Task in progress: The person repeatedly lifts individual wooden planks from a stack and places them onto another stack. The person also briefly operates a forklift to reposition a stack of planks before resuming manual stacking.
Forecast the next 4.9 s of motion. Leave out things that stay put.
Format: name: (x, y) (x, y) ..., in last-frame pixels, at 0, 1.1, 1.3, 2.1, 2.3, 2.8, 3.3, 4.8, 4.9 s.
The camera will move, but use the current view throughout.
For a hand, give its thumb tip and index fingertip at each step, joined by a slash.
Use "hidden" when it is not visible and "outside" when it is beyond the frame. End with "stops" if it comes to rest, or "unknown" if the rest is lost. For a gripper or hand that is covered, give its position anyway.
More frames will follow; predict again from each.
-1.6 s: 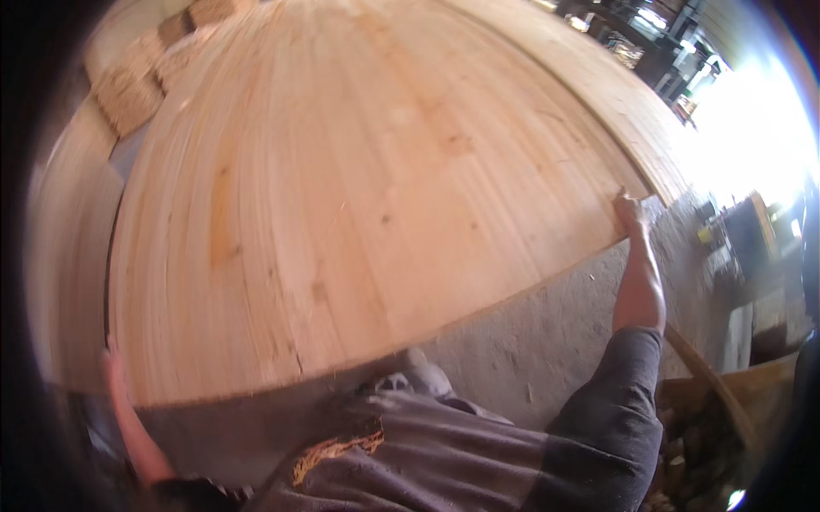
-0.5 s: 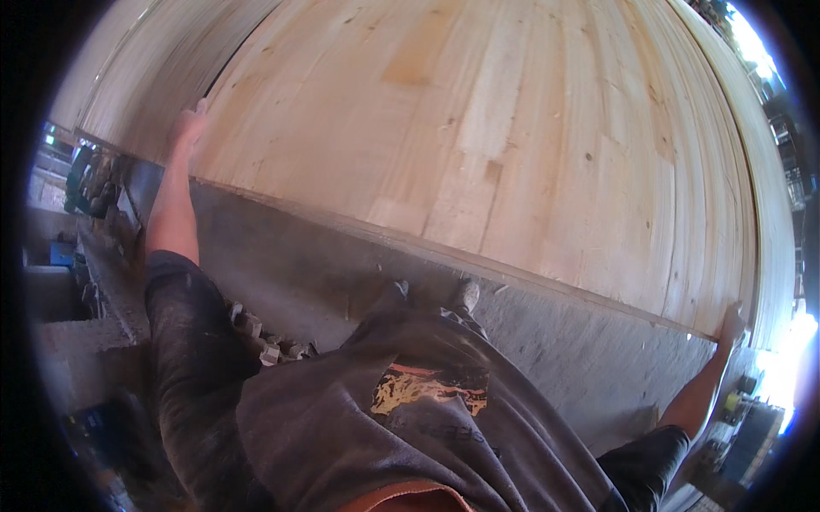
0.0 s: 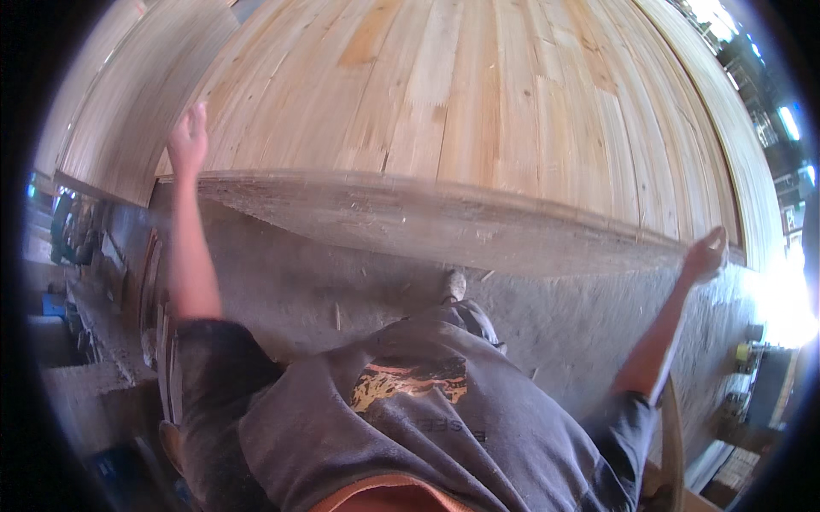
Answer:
large glued wooden panel: (474, 58) (454, 28) (426, 30) (459, 36) (472, 38) (475, 15) (532, 13) stops
large glued wooden panel: (724, 109) (724, 109) (724, 109) (724, 109) (724, 109) (724, 109) (724, 109) (724, 109) (762, 164)
left hand: (200, 107)/(203, 106) (200, 135)/(206, 141) (183, 118)/(178, 132) (176, 137)/(169, 148) (179, 137)/(174, 143) (178, 131)/(177, 134) (412, 91)/(405, 61) (710, 184)/(702, 172) (737, 199)/(728, 187)
right hand: (717, 227)/(719, 227) (665, 206)/(666, 202) (711, 226)/(721, 213) (707, 212)/(711, 213) (705, 212)/(711, 208) (709, 213)/(714, 222) (711, 218)/(714, 228) (753, 273)/(743, 264) (765, 262)/(754, 255)

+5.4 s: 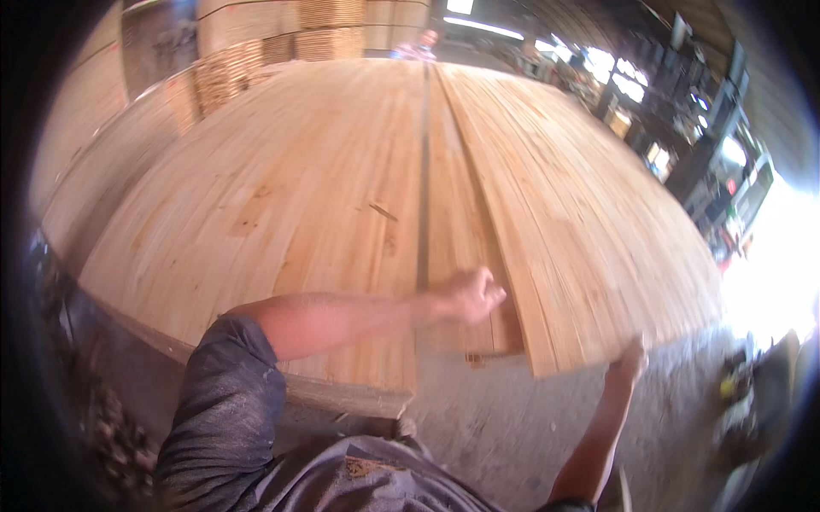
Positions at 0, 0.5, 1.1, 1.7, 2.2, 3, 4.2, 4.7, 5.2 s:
large glued wooden panel: (557, 166) (543, 157) (522, 154) (428, 166) (319, 186) (270, 181) (262, 195) (263, 189) (249, 177)
left hand: (503, 292)/(484, 279) (458, 266)/(419, 253) (404, 257)/(374, 248) (217, 278)/(215, 266) (93, 270)/(94, 271) (84, 265)/(84, 271) (90, 271)/(88, 275) stops
right hand: (641, 332)/(628, 333) (602, 326)/(591, 321) (662, 327)/(664, 328) (591, 388)/(572, 402) (198, 474)/(212, 464) (529, 389)/(544, 395) (515, 316)/(535, 328) (464, 331)/(494, 345) (461, 335)/(488, 360)

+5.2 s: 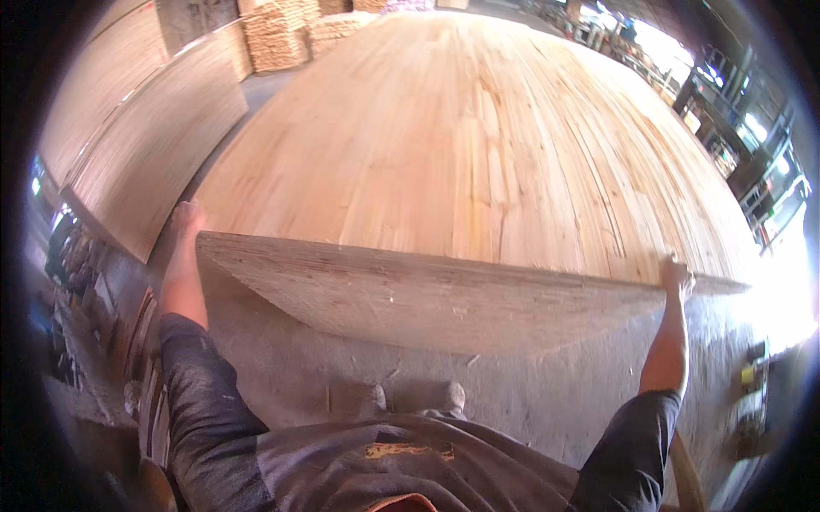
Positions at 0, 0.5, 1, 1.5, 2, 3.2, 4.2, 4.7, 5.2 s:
large glued wooden panel: (436, 109) (440, 106) (517, 114) (517, 114) (517, 114) (517, 114) (517, 114) (517, 114) hidden
large glued wooden panel: (685, 160) (685, 160) (685, 160) (685, 160) (690, 191) (676, 168) (587, 136) (613, 142) (530, 120)
left hand: (194, 202)/(188, 208) (195, 210)/(189, 213) (235, 191)/(224, 183) (642, 220)/(633, 206) (680, 242)/(664, 215) (674, 204)/(659, 216) (358, 177)/(336, 187) (324, 193)/(305, 206) (223, 196)/(215, 196)
right hand: (673, 251)/(677, 270) (672, 254)/(675, 267) (677, 269)/(680, 263) (672, 271)/(681, 260) (736, 286)/(736, 287) (745, 274)/(740, 278) (729, 313)/(716, 308) (740, 304)/(734, 302) (718, 304)/(713, 310)

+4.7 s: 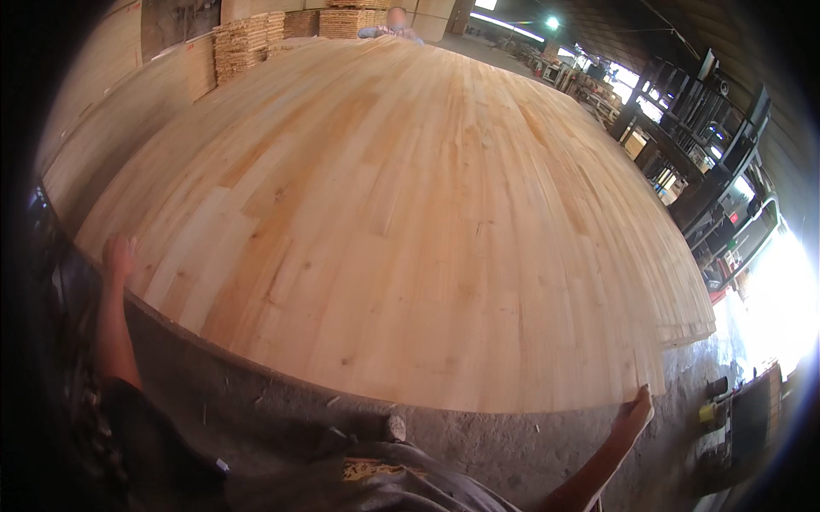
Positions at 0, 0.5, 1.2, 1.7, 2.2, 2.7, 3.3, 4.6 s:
large glued wooden panel: (391, 166) (282, 159) (243, 163) (225, 180) (229, 176) (232, 177) (225, 174) (337, 230)
left hand: (131, 237)/(124, 245) (102, 227)/(100, 226) (79, 224)/(77, 232) (83, 220)/(81, 231) (87, 218)/(84, 226) (89, 216)/(87, 224) (94, 213)/(94, 221) (236, 370)/(234, 363)
right hand: (647, 387)/(638, 383) (561, 410)/(550, 418) (499, 293)/(512, 288) (455, 284)/(480, 280) (483, 302)/(500, 289) (483, 298)/(513, 327) (479, 294)/(515, 315) (296, 474)/(305, 472)

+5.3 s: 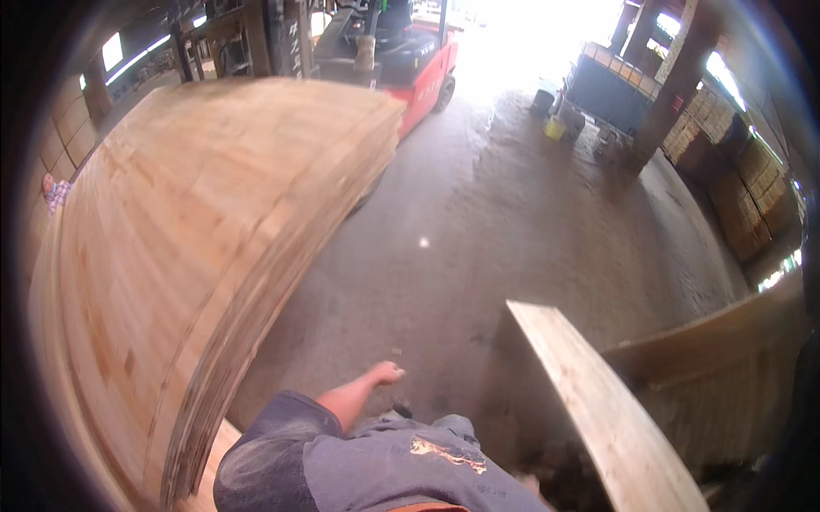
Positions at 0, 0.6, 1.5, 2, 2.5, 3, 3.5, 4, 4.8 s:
left hand: (404, 372)/(398, 372) (434, 204)/(428, 211) (396, 34)/(391, 34) (357, 15)/(353, 11) (334, 11)/(327, 7) (339, 15)/(334, 13) (341, 16)/(337, 16) (378, 39)/(375, 40) (451, 132)/(442, 141)
right hand: (512, 464)/(518, 469) (540, 159)/(541, 164) (419, 57)/(418, 59) (365, 27)/(366, 28) (364, 31)/(365, 32) (363, 32)/(364, 33) (363, 32)/(364, 33) (363, 29)/(364, 31) (399, 51)/(391, 53)

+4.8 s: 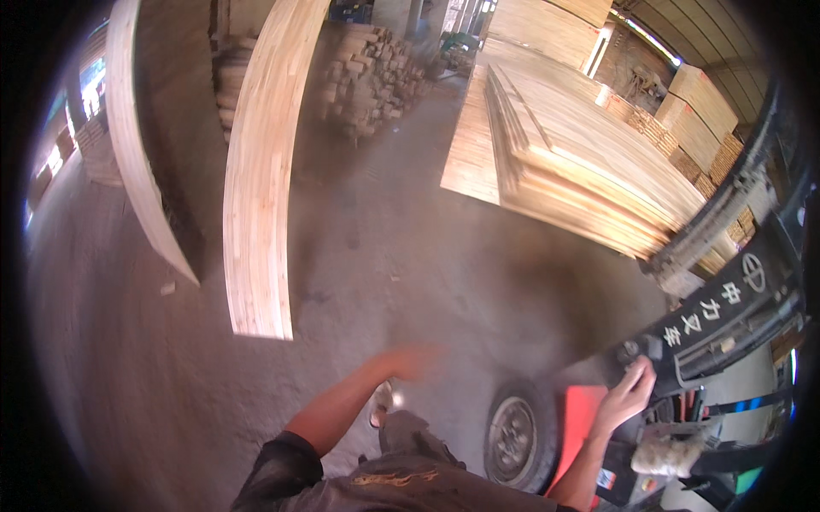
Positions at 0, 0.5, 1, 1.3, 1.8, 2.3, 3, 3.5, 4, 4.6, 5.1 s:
large glued wooden panel: (602, 141) (602, 141) (587, 127) (580, 123) (572, 112) (560, 94) (535, 80) (521, 80) stops
left hand: (435, 377)/(442, 356) (282, 235)/(280, 242) (386, 118)/(384, 121) (419, 87)/(417, 89) (493, 63)/(493, 70) (514, 72)/(514, 76) (487, 59)/(485, 61) (474, 57)/(472, 58) (473, 55)/(473, 59) (475, 50)/(476, 53) (485, 52)/(486, 55)
right hand: (640, 366)/(642, 359) (589, 150)/(596, 183) (596, 175)/(608, 193) (579, 167)/(595, 172) (545, 135)/(557, 138) (551, 119)/(563, 121) (494, 74)/(486, 77) (474, 60)/(468, 64) (474, 64)/(469, 67) (483, 74)/(480, 78) (498, 83)/(495, 86)

